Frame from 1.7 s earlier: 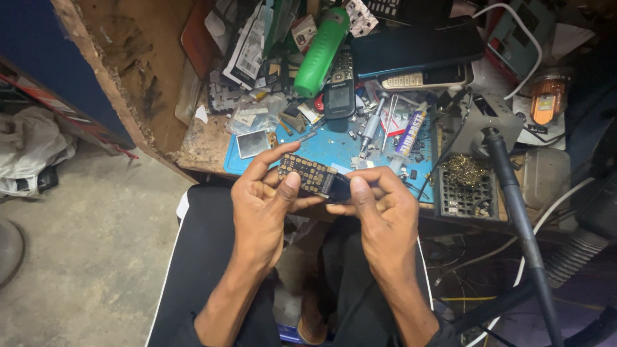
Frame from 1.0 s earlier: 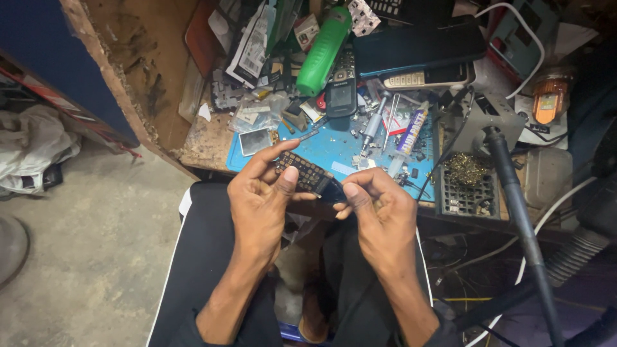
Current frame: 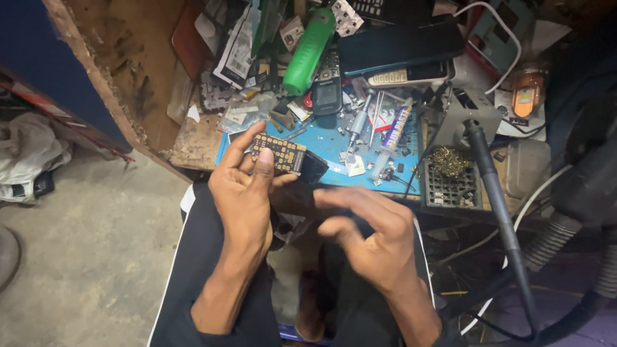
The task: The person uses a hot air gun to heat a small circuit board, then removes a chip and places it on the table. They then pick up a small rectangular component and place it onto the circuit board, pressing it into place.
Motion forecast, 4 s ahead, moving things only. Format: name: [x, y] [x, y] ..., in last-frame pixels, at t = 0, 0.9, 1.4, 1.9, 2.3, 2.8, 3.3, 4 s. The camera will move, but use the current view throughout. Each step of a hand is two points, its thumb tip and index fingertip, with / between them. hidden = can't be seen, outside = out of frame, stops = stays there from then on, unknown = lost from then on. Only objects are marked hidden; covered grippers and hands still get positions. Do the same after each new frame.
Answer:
phone circuit board with gold keypad contacts and screen: [287, 157] [312, 168] [321, 168] [320, 168] [320, 167] [319, 167] [312, 165] [304, 160]
left hand: [271, 149]/[264, 123] [295, 163]/[289, 130] [307, 177]/[294, 139] [302, 173]/[292, 136] [295, 167]/[292, 136] [307, 177]/[290, 134] [301, 173]/[284, 141] [299, 172]/[280, 142]
right hand: [327, 213]/[327, 198] [331, 195]/[339, 170] [351, 185]/[359, 162] [351, 186]/[360, 169] [350, 185]/[358, 169] [350, 184]/[359, 169] [346, 184]/[355, 166] [356, 185]/[354, 181]

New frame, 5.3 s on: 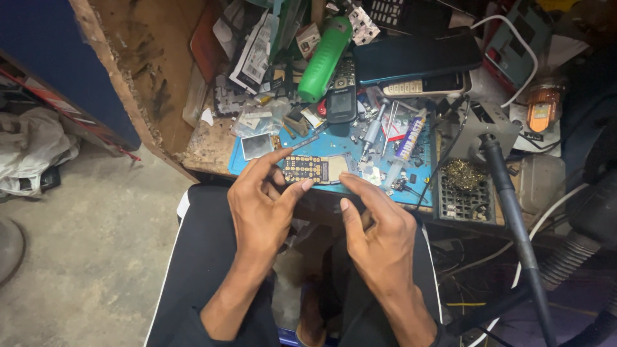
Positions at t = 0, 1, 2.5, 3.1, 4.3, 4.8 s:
small rectangular LCD screen with white back: [257, 146] [259, 149] [323, 202] [349, 192] [353, 189] [347, 192]
left hand: [309, 185]/[290, 150] [275, 157]/[259, 112] [328, 203]/[328, 181] [287, 179]/[304, 183] [233, 142]/[227, 115] [336, 198]/[323, 178]
right hand: [345, 203]/[346, 176] [353, 198]/[350, 184] [348, 204]/[346, 197] [370, 194]/[366, 194] [374, 193]/[370, 193] [366, 196]/[367, 190]

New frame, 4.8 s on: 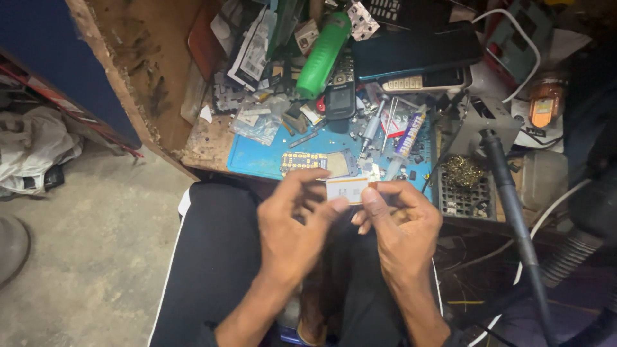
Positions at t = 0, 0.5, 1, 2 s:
small rectangular LCD screen with white back: [347, 190] [352, 197] [305, 216] [307, 215]
left hand: [337, 196]/[324, 176] [288, 175]/[270, 155] [290, 173]/[268, 148] [269, 163]/[254, 149]
right hand: [367, 193]/[368, 188] [376, 189]/[369, 190] [314, 209]/[312, 176] [316, 209]/[313, 180]

